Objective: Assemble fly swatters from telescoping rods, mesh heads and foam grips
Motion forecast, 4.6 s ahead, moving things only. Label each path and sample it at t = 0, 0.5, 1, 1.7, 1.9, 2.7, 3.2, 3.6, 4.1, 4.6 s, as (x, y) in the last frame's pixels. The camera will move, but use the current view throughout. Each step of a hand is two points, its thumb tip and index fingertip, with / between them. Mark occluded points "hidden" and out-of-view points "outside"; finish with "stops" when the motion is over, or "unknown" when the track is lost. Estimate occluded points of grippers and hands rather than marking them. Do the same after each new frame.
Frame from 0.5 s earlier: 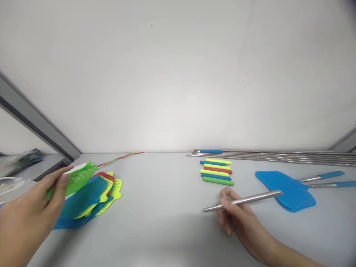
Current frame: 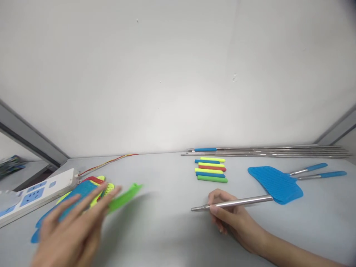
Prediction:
green mesh swatter head: hidden hidden (162, 222) (160, 219) (161, 220) (162, 224) (161, 225) (159, 227) (161, 218) (166, 231)
steel telescoping rod: (233, 203) (232, 205) (229, 208) (229, 212) (229, 212) (227, 212) (226, 212) (226, 211) (228, 205) (233, 206)
right hand: (212, 206)/(212, 208) (216, 203)/(208, 207) (213, 199)/(207, 210) (212, 205)/(210, 213) (213, 204)/(210, 213) (213, 203)/(210, 217) (213, 202)/(211, 218) (213, 200)/(207, 213) (216, 194)/(206, 206) (217, 198)/(211, 212)

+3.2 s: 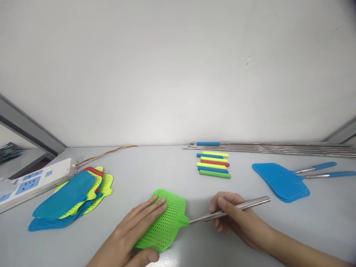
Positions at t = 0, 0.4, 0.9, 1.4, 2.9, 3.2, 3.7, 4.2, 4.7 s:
green mesh swatter head: (161, 220) (158, 222) (161, 213) (166, 227) (150, 222) (151, 235) (150, 234) (149, 232) (146, 229)
steel telescoping rod: (231, 210) (230, 209) (233, 202) (238, 204) (221, 202) (220, 205) (221, 202) (221, 202) (214, 194)
left hand: (158, 256)/(167, 207) (160, 257)/(165, 208) (148, 229)/(168, 211) (151, 252)/(181, 236) (149, 211)/(152, 202) (155, 221)/(162, 211) (156, 217)/(161, 209) (155, 213)/(161, 207) (153, 209)/(157, 204)
right hand: (216, 199)/(214, 215) (216, 197)/(210, 210) (220, 191)/(209, 203) (220, 194)/(214, 209) (245, 182)/(235, 197) (240, 179)/(233, 195) (235, 181)/(230, 195) (235, 181)/(231, 196) (227, 174)/(225, 185)

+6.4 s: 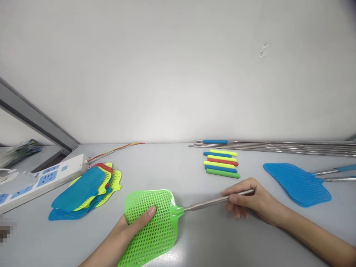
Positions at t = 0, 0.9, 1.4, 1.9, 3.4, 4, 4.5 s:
green mesh swatter head: (150, 224) (143, 225) (146, 231) (148, 232) (140, 214) (142, 222) (144, 220)
steel telescoping rod: (219, 200) (215, 202) (216, 203) (218, 204) (212, 210) (213, 216) (215, 215)
left hand: (159, 206)/(161, 201) (155, 205)/(156, 204) (154, 214)/(155, 207) (157, 217)/(155, 212) (146, 204)/(148, 190) (148, 220)/(151, 200) (151, 226)/(150, 194)
right hand: (230, 199)/(221, 197) (227, 203)/(234, 216) (229, 202)/(227, 211) (229, 202)/(238, 215) (226, 211)/(231, 226) (229, 219)/(231, 229) (228, 218)/(228, 227)

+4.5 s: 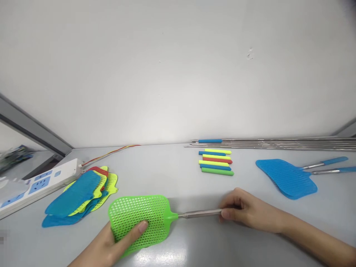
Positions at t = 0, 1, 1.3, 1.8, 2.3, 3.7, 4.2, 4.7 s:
green mesh swatter head: (140, 222) (134, 209) (133, 208) (134, 197) (133, 196) (127, 192) (122, 191) (122, 190)
steel telescoping rod: (210, 212) (208, 205) (207, 203) (202, 193) (201, 194) (192, 177) (187, 171) (184, 168)
green foam grip: (217, 171) (217, 171) (217, 171) (217, 171) (218, 168) (217, 175) (223, 160) (227, 160)
left hand: (147, 226)/(146, 196) (115, 194)/(153, 198) (111, 191)/(155, 197) (130, 191)/(144, 177) (130, 190)/(142, 177) (120, 187)/(128, 173) stops
right hand: (222, 214)/(223, 223) (219, 207)/(217, 217) (220, 205)/(213, 205) (227, 173)/(215, 165) (227, 168)/(217, 167) (225, 181)/(214, 171) (226, 184)/(222, 159) (227, 179)/(222, 159)

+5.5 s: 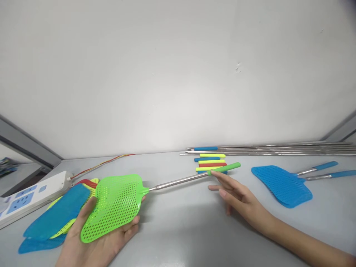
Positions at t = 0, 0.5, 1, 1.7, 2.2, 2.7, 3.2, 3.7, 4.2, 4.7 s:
green mesh swatter head: (113, 205) (123, 211) (126, 221) (124, 217) (124, 224) (124, 227) (123, 229) (122, 232) (125, 228) (128, 223)
steel telescoping rod: (182, 180) (189, 186) (193, 188) (191, 189) (194, 200) (194, 204) (196, 206) (198, 207) (199, 206) (198, 203)
green foam grip: (224, 169) (219, 176) (218, 177) (215, 179) (218, 195) (217, 198) (218, 200) (220, 200) (221, 198) (219, 196)
left hand: (111, 201)/(123, 185) (118, 217)/(123, 194) (136, 231)/(140, 199) (130, 224)/(132, 198) (132, 216)/(131, 203) (128, 222)/(129, 208) (128, 227)/(136, 218) (129, 231)/(129, 213) unknown
right hand: (223, 191)/(213, 172) (220, 198)/(209, 180) (221, 200)/(209, 181) (228, 178)/(220, 172) (224, 196)/(215, 195) (222, 200)/(213, 200) (221, 202)/(212, 202) (222, 201)/(213, 201) (221, 197)/(215, 200) (220, 194)/(220, 206)

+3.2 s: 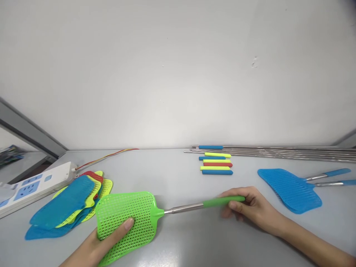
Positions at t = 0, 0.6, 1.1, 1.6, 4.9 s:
green mesh swatter head: (127, 223) (126, 226) (129, 222) (132, 217) (132, 222)
left hand: (131, 221)/(139, 212) (133, 226)/(132, 207) unknown
right hand: (227, 203)/(218, 202) (228, 202)/(218, 201) (227, 198)/(220, 200) (226, 194)/(225, 207) (225, 192)/(227, 204)

